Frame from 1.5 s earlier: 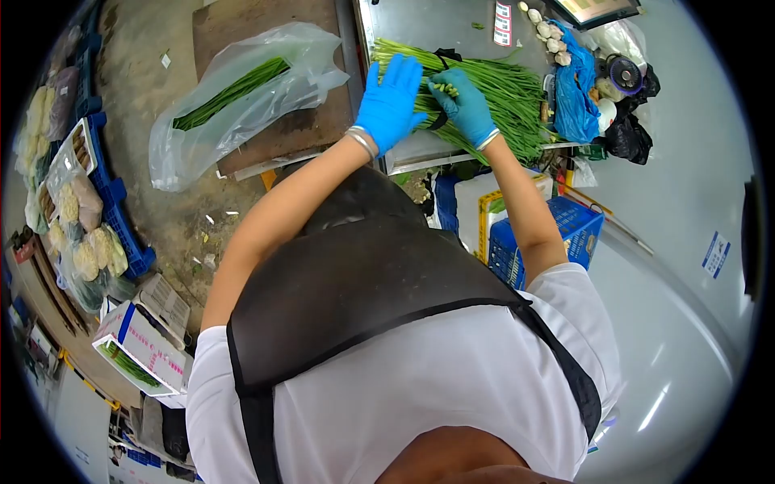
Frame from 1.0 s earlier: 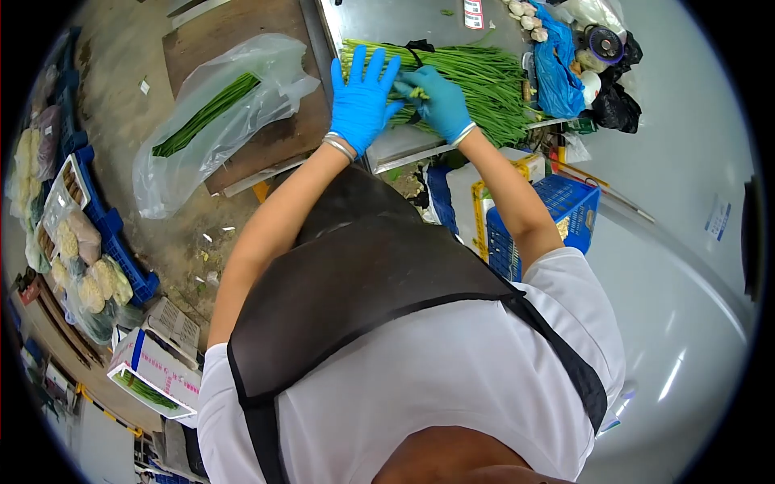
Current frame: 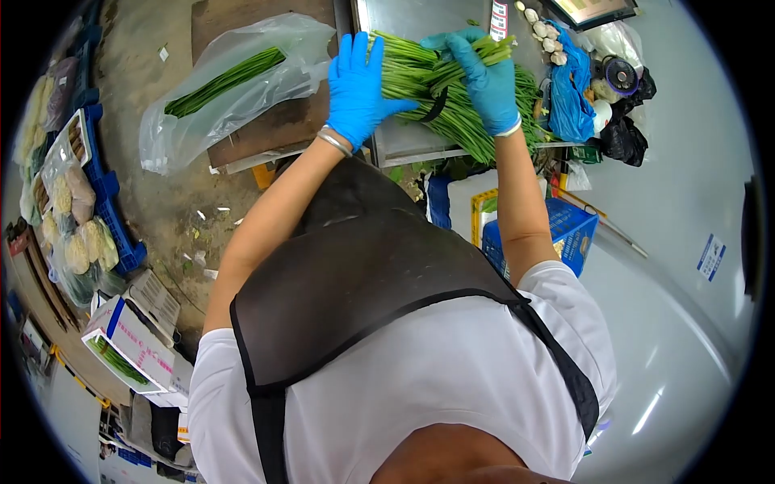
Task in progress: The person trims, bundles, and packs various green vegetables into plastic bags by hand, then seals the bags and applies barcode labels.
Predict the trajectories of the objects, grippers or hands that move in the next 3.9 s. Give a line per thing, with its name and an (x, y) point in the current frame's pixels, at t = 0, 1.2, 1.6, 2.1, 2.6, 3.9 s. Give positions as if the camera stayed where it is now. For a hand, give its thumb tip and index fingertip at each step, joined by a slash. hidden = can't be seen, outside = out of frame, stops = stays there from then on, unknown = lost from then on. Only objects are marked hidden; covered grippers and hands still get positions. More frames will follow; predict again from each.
handful of garlic chives: (458, 68) (282, 87) (243, 153) (224, 203) (193, 183) (242, 145)
left hand: (410, 97)/(380, 35) (272, 24)/(307, 20) (223, 122)/(234, 104) (111, 247)/(124, 226) (160, 145)/(157, 146) (238, 120)/(247, 108)
right hand: (449, 42)/(433, 42) outside (230, 77)/(224, 91) (261, 77)/(250, 100) (227, 74)/(221, 84) (246, 93)/(229, 96)

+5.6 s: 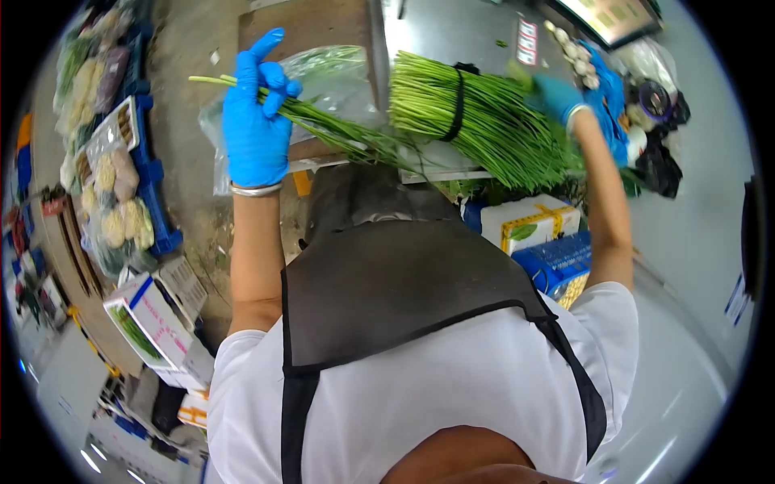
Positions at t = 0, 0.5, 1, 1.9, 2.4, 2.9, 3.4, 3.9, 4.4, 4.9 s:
clear plastic bag of chives: (315, 97) (315, 97) (298, 104) (299, 104) (257, 123) (245, 123) (247, 142) (229, 120) (261, 120) (246, 127)
handful of garlic chives: (317, 121) (334, 116) (276, 145) hidden hidden hidden hidden hidden hidden hidden
left hand: (245, 58)/(278, 36) (235, 145)/(188, 136) (181, 123)/(195, 120) (175, 164)/(177, 161) (122, 193)/(128, 173) (158, 183)/(165, 178) (151, 199)/(160, 193) (153, 172)/(145, 153) (165, 172)/(156, 149) (156, 167)/(148, 146)
right hand: (534, 100)/(533, 83) (322, 78)/(313, 92) (277, 91)/(268, 94) (358, 58)/(351, 29) (385, 55)/(394, 32) (241, 50)/(284, 26) (234, 94)/(250, 83) (238, 52)/(227, 22) (293, 75)/(296, 71) (281, 85)/(280, 83)

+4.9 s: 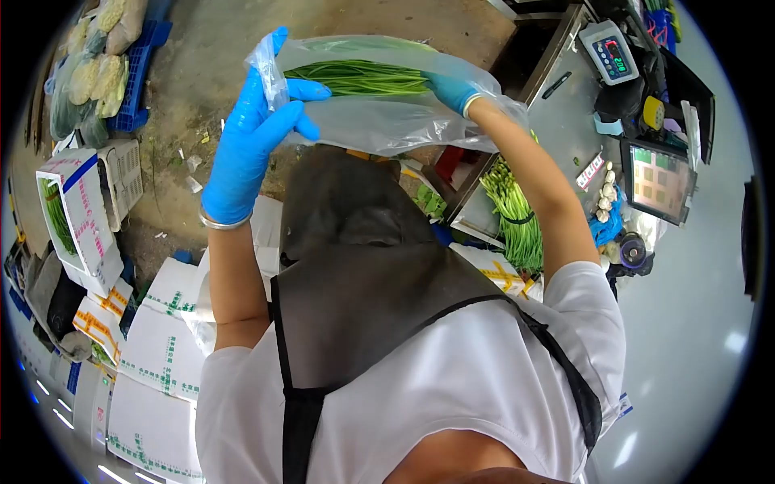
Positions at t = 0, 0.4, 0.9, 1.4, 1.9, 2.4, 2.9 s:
clear plastic bag of chives: (375, 94) (407, 119) (407, 141) (528, 199) (528, 199) (528, 199) (383, 113)
few loose chive stalks: hidden hidden (468, 123) (624, 194) (607, 226) (575, 263) (387, 71)
left hand: (297, 98)/(284, 39) (286, 98)/(269, 57) (459, 125)/(478, 114) (398, 90)/(408, 70) (607, 244)/(621, 201) (534, 313)/(561, 316) (285, 79)/(288, 59)
right hand: (429, 75)/(425, 69) (469, 97)/(459, 82) (484, 132)/(473, 111) (638, 298)/(639, 284) (591, 320)/(595, 318) (571, 248)/(533, 227) (398, 99)/(391, 91)

